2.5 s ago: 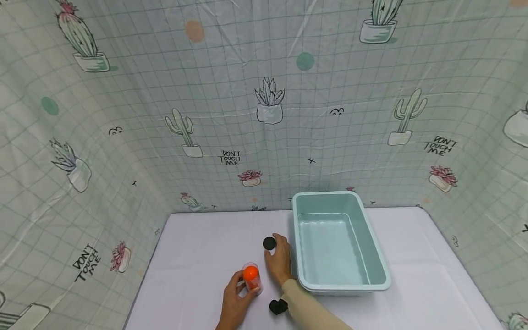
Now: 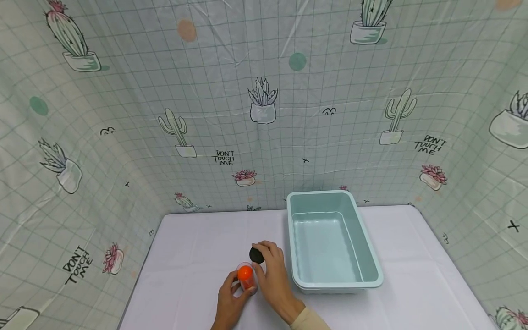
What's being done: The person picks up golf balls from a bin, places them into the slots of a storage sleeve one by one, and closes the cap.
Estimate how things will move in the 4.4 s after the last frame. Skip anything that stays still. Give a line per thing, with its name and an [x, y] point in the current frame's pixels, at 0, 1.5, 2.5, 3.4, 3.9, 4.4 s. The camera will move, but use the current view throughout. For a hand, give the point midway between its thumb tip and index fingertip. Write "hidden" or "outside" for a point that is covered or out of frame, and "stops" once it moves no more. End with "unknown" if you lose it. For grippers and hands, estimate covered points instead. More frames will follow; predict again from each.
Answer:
round black cap: [257, 255] [243, 271] stops
right hand: [255, 253] [243, 269] stops

